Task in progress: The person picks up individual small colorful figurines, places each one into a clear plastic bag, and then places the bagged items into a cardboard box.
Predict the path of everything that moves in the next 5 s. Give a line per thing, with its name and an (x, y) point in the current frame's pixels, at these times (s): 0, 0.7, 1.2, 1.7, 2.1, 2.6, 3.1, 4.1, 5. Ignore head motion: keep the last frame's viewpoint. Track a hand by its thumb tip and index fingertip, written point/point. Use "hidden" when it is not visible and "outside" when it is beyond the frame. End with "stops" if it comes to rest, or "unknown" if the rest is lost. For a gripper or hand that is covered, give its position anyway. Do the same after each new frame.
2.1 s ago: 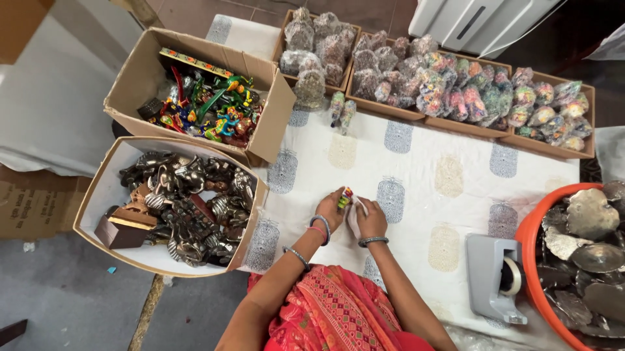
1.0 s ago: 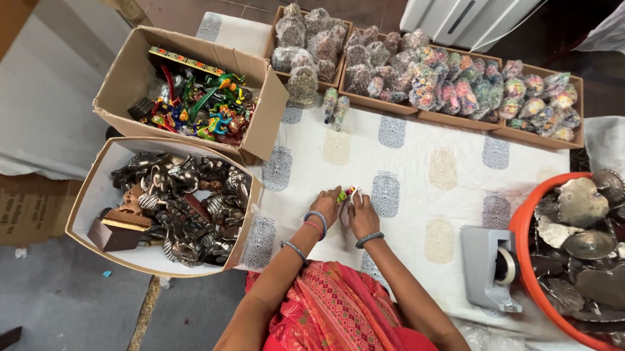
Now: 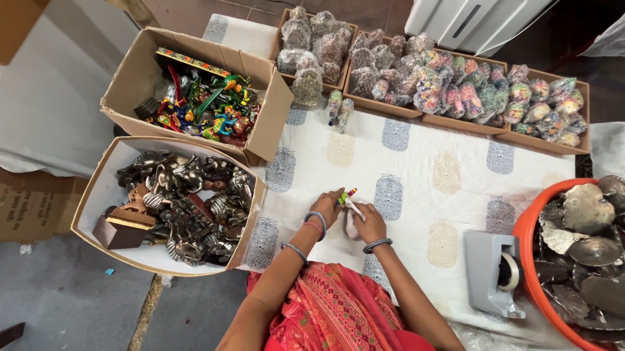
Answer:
pale pink wiping cloth: (352, 220) (354, 203) (348, 210) (347, 221) (365, 218) (360, 207) (363, 205) (353, 199) (367, 209)
left hand: (340, 207)/(343, 188) (339, 208)/(342, 186) (341, 202)/(340, 182) (342, 203)/(341, 183) (339, 196)/(336, 188) (341, 199)/(336, 189) (337, 199)/(340, 193) (338, 191)/(342, 198) (352, 205)/(352, 195)
right hand: (355, 211)/(354, 202) (346, 185)/(350, 186) (357, 191)/(354, 188) (347, 216)/(350, 207) (370, 214)/(370, 204) (359, 220)/(358, 205) (366, 203)/(364, 191) (347, 214)/(345, 197) (365, 214)/(367, 198)

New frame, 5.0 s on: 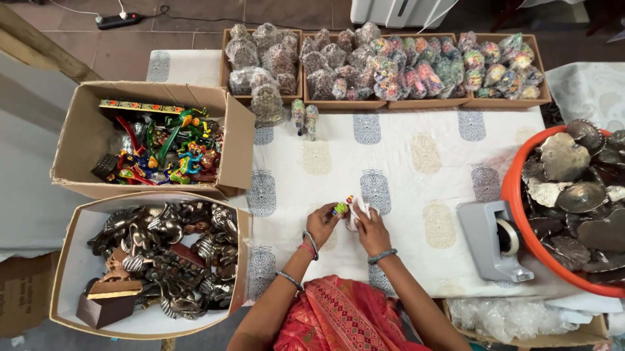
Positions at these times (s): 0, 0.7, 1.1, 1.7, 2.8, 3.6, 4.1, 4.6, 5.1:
small colorful animal figurine: (342, 208) (347, 226) (339, 198) stops
pale pink wiping cloth: (356, 214) (351, 215) (405, 217) (422, 226) stops
clear plastic bag: hidden hidden hidden (519, 320) (537, 323) (373, 240) (364, 232) (369, 231) (406, 262)
left hand: (341, 215)/(339, 204) (339, 232)/(345, 217) (330, 208)/(327, 196) (336, 208)/(329, 192) (321, 213)/(319, 206) (331, 216)/(337, 210) (311, 207)/(318, 202) (333, 223)/(330, 211) (362, 248)/(361, 243)
right hand: (355, 220)/(354, 203) (354, 210)/(353, 207) (399, 224)/(414, 211) (480, 320)/(484, 317) (545, 337)/(554, 343) (385, 265)/(390, 250) (406, 244)/(409, 228) (399, 251)/(409, 229) (399, 277)/(402, 264)

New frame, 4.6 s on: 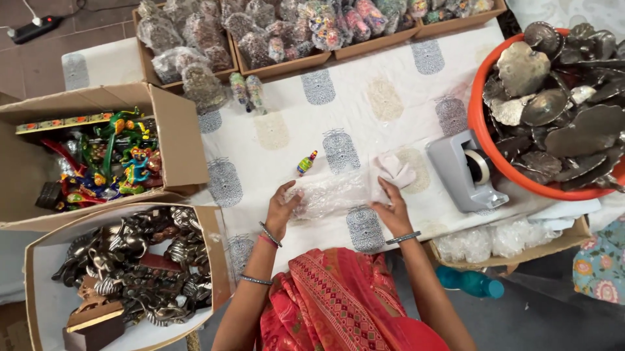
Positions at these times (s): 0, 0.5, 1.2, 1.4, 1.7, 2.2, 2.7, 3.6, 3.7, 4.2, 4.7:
clear plastic bag: (332, 194) (377, 213) (464, 234) (456, 236) (468, 239) (468, 239) hidden hidden hidden hidden hidden
clear plastic bag: hidden hidden (491, 233) (491, 233) (497, 232) (528, 222) (387, 209) (365, 195) (361, 198) (340, 208) (328, 201)
left hand: (301, 195)/(297, 183) (335, 211)/(335, 205) (319, 203)/(321, 202) (319, 202)/(321, 200) (327, 201)/(328, 199) (384, 201)/(383, 197) (387, 191)/(382, 192) (329, 188)/(334, 196) (320, 191)/(324, 195) (320, 196)/(320, 201) (302, 202)/(313, 207)
right hand: (374, 202)/(378, 178) (379, 227)/(380, 214) (428, 245)/(429, 243) (439, 247)/(440, 238) (508, 228)/(532, 223) (561, 231)/(556, 225) (406, 241)/(402, 231) (406, 167)/(404, 172) (404, 161)/(404, 162) (352, 182)/(348, 178) (344, 185)/(348, 165)

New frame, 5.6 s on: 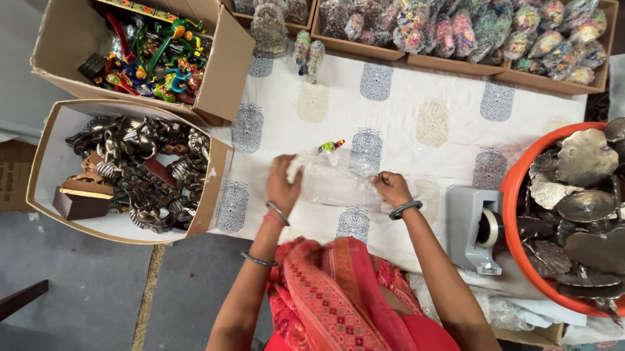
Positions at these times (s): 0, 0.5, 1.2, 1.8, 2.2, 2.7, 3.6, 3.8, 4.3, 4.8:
clear plastic bag: (337, 178) (343, 200) (334, 190) (319, 201) (328, 195) (331, 191) (339, 204) (339, 202) (336, 203) (330, 191)
left hand: (302, 169)/(296, 155) (329, 182)/(327, 176) (302, 164)/(297, 166) (314, 170)/(311, 170) (318, 179)/(311, 174) (317, 174)/(316, 169) (323, 193)/(326, 173) (328, 191)/(327, 167) (323, 190)/(329, 167) (304, 174)/(306, 160)
right hand: (370, 178)/(373, 185) (365, 185)/(370, 187) (370, 175)/(371, 179) (319, 182)/(325, 166) (340, 182)/(345, 184) (348, 184)/(352, 181) (338, 180)/(340, 176) (339, 176)/(341, 175) (334, 185)/(335, 182) (359, 171)/(359, 163)

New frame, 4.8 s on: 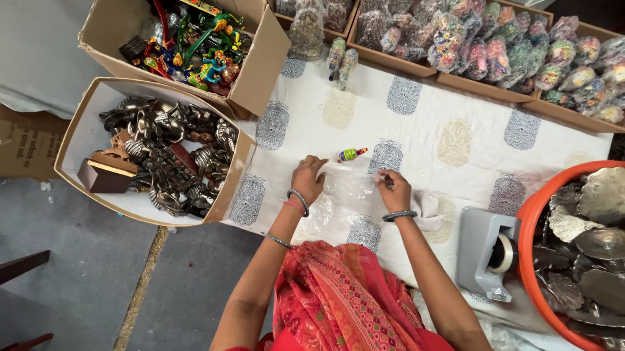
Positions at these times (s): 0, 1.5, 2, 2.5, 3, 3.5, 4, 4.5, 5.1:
small colorful animal figurine: (351, 154) (351, 154) (351, 154) (351, 154) (374, 153) (372, 168) (348, 172) (344, 175) (363, 163)
clear plastic bag: (347, 195) (337, 179) stops
left hand: (323, 175)/(327, 161) (335, 203)/(328, 176) (332, 204)/(327, 177) (314, 203)/(313, 164) (325, 195)/(324, 151) (326, 191)/(328, 148) (318, 198)/(321, 153) stops
right hand: (377, 179)/(378, 172) (429, 167)/(423, 152) (391, 174)/(383, 152) (377, 166)/(377, 139) (365, 159)/(373, 148) (369, 171)/(375, 162) (350, 170)/(355, 158) (348, 170)/(354, 158) (358, 167)/(367, 158)

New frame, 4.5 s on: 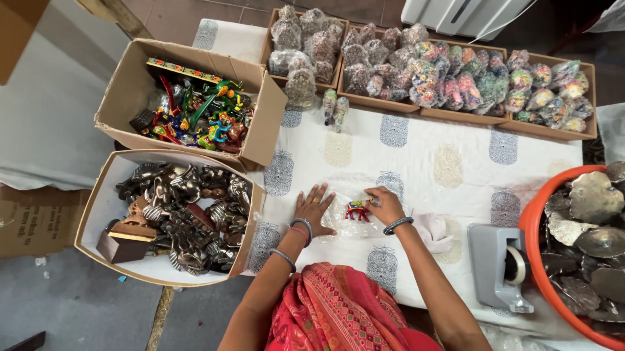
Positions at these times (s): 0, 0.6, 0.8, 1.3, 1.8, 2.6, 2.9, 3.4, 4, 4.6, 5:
small colorful animal figurine: (357, 210) (374, 196) (345, 201) (352, 205) stops
clear plastic bag: (351, 207) (351, 207) (351, 207) (351, 207) (351, 208) (355, 215) (356, 215) (365, 216) (352, 215) (354, 218) (339, 217)
left hand: (334, 236)/(333, 193) (334, 236)/(333, 192) (334, 236)/(332, 193) (333, 236)/(332, 193) (333, 236)/(332, 193) (342, 236)/(348, 220) (353, 239)/(357, 215) (348, 240)/(357, 217) (346, 241)/(351, 227) (347, 236)/(353, 220) (320, 198)/(311, 192)
right hand: (361, 204)/(364, 192) (371, 200)/(377, 190) (347, 210)/(349, 193) (347, 215)/(351, 200) (354, 184)/(362, 163) (365, 240)/(358, 226) (365, 239)/(359, 225) (386, 209)/(397, 193) (357, 236)/(355, 217) (368, 218)/(370, 211) (355, 215)/(367, 200)

